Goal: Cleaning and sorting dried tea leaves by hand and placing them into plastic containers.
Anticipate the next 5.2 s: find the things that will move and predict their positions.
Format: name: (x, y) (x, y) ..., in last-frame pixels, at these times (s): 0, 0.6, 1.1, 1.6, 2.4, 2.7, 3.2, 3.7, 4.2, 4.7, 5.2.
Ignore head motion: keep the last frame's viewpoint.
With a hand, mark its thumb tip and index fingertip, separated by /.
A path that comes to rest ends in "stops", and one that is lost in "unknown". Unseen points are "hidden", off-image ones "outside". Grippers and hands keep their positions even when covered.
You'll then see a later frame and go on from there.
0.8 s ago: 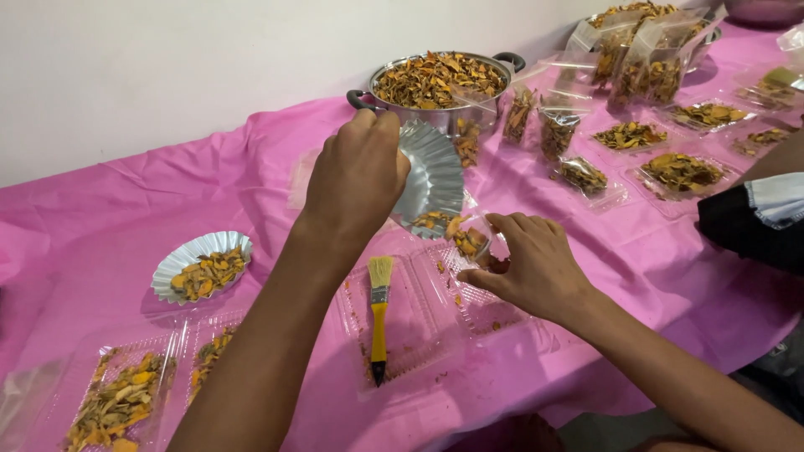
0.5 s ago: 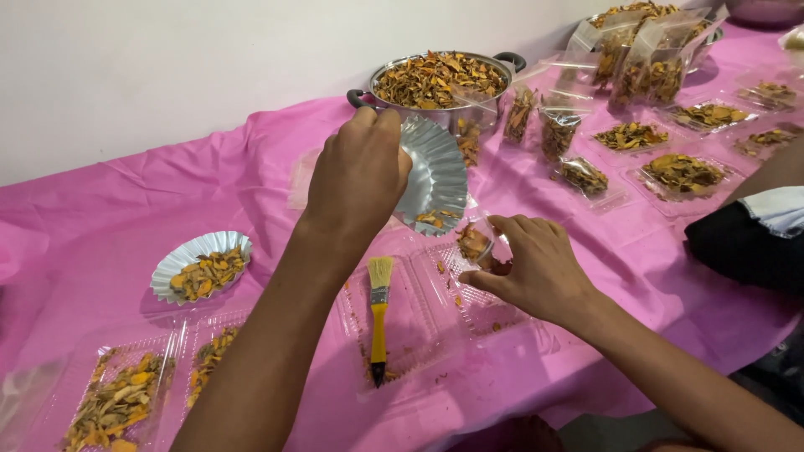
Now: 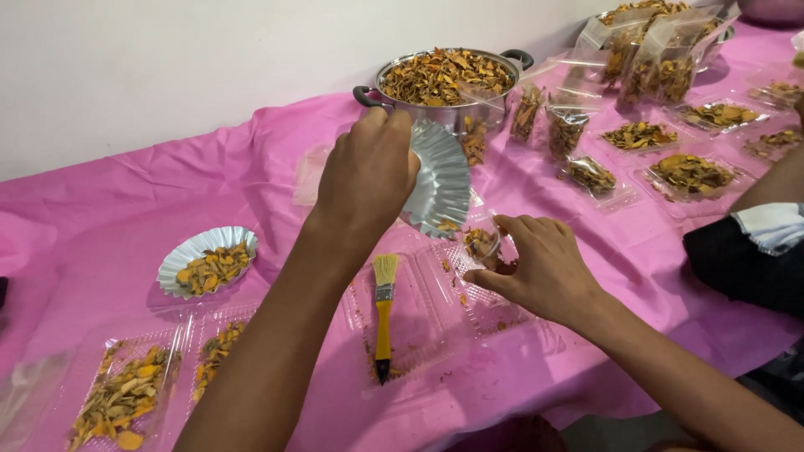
fluted silver tin: (430, 176) (437, 173) (353, 184) (367, 215) (379, 205) stops
small zip bag of dried leaves: (485, 249) (485, 251) (526, 235) (556, 222) (558, 225) (548, 234) (549, 228) (532, 248) (512, 307) (510, 305) (510, 315)
left hand: (390, 149)/(394, 151) (401, 146)/(405, 144) (312, 178)/(310, 174) (328, 213)/(328, 213) (459, 274)/(468, 279) (478, 215)/(482, 230) (477, 213)/(467, 225) (542, 229)/(481, 256) (510, 248)/(496, 258) (486, 274)/(496, 250) (483, 275)/(495, 253)
right hand: (469, 278)/(496, 225) (469, 280)/(496, 228) (519, 234)/(522, 186) (562, 222)/(563, 172) (531, 254)/(542, 196) (520, 253)/(533, 205) (518, 246)/(537, 197) (493, 286)/(519, 201) (508, 280)/(496, 260) (506, 278)/(502, 275) (507, 278)/(499, 276)

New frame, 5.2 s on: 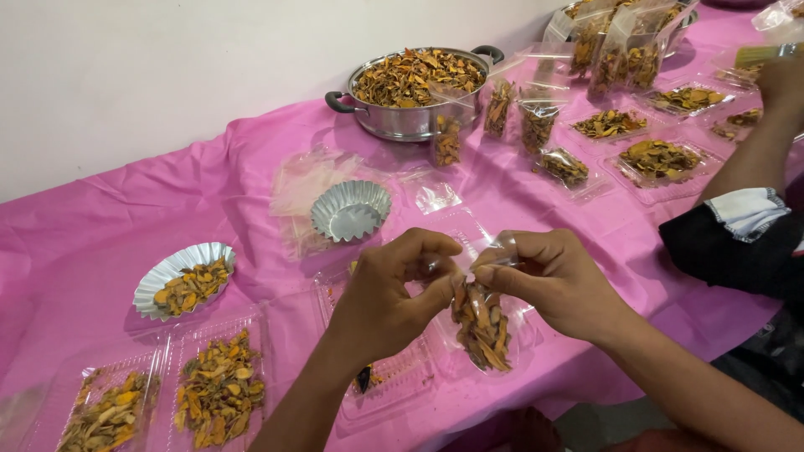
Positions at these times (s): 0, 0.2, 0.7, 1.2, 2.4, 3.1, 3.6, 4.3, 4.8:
small zip bag of dried leaves: (480, 314) (482, 319) (482, 328) (538, 146) (485, 172) stops
yellow-handled brush: (363, 374) (363, 374) (363, 374) (363, 374) (363, 374) (307, 302) (302, 297) hidden hidden
clear plastic clamshell container: (427, 320) (427, 320) (427, 320) (427, 320) (427, 320) (416, 307) (414, 321) outside outside
left hand: (449, 277)/(459, 254) (453, 280)/(456, 275) (451, 295)/(441, 291) (375, 193)/(365, 196) (347, 360)/(339, 353) (326, 335)/(316, 333) (330, 327)/(323, 318) unknown
right hand: (474, 278)/(466, 277) (473, 279)/(466, 282) (495, 283)/(476, 279) (553, 128)/(552, 135) (579, 250)/(558, 265) (506, 262)/(507, 280) (508, 269)/(520, 283) (186, 434)/(219, 448) unknown

